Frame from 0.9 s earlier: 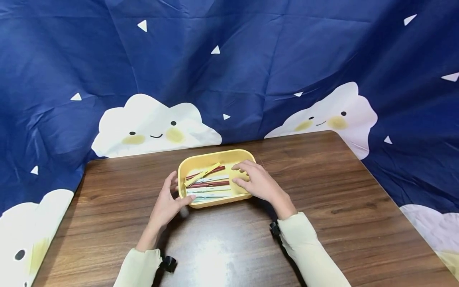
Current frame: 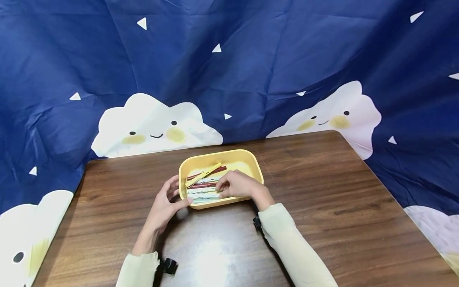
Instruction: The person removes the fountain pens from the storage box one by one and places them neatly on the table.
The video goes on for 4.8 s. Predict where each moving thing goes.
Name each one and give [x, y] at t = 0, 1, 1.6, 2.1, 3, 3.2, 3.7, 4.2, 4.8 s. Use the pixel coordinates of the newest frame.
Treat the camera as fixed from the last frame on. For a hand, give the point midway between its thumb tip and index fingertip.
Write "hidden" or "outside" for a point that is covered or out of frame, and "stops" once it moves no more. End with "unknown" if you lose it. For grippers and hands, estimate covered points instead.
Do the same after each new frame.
pale blue-white fountain pen: [210, 195] [212, 192] [211, 194] [211, 192] [216, 187] [219, 184] [225, 179] [232, 175] [243, 169]
right hand: [223, 194] [222, 196] [220, 193] [220, 191] [227, 184] [229, 182] [236, 177] [243, 173] [253, 169]

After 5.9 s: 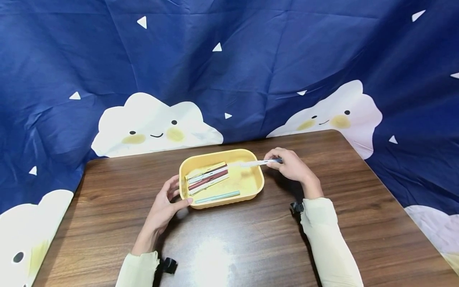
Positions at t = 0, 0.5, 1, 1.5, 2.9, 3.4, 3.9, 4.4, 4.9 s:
pale blue-white fountain pen: [261, 163] [271, 161] [278, 162] [280, 164] stops
right hand: [271, 163] [281, 162] [289, 162] [289, 164] [290, 163] [288, 157] [281, 153] [274, 154] [260, 157]

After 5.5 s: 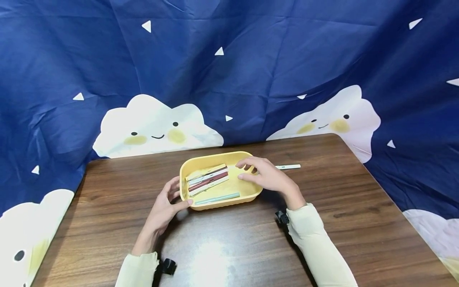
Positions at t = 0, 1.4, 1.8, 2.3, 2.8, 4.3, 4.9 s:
mint green fountain pen: [217, 199] [217, 199] [216, 199] [216, 196] [217, 194] [230, 184] [239, 178]
right hand: [243, 172] [224, 195] [224, 197] [224, 197] [224, 195] [237, 183] [247, 180]

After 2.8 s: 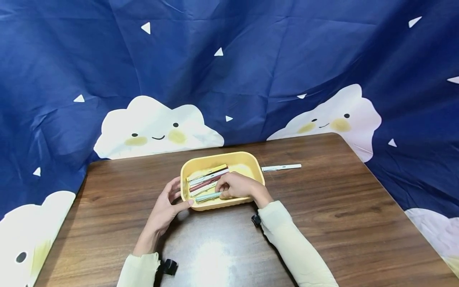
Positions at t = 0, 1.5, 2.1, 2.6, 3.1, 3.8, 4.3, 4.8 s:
mint green fountain pen: [217, 195] [230, 184] [240, 179] [250, 174] [260, 173] [270, 172] [278, 171] [282, 172]
right hand: [224, 195] [238, 184] [248, 180] [258, 176] [267, 174] [277, 174] [285, 173] [289, 172]

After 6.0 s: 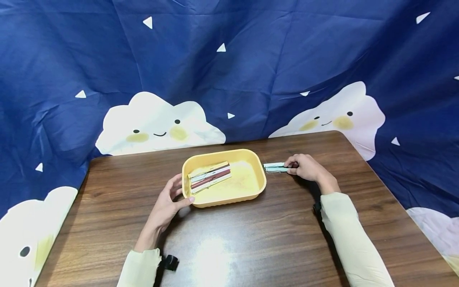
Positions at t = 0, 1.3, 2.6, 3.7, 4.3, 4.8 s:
right hand: [292, 169] [275, 161] [236, 174] [214, 182] [215, 183] [217, 187]

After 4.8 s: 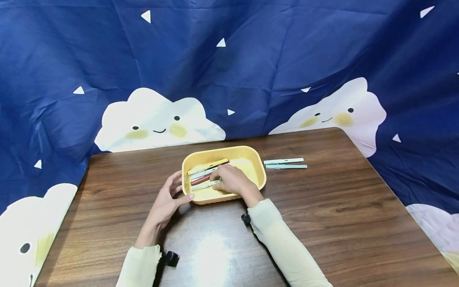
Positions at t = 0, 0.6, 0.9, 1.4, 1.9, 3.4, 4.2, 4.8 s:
cream fountain pen: [211, 183] [211, 185] [211, 182] [212, 180] [216, 178] [227, 170] [236, 169] [252, 165]
right hand: [217, 184] [219, 185] [217, 182] [219, 179] [222, 178] [233, 170] [244, 170] [257, 166]

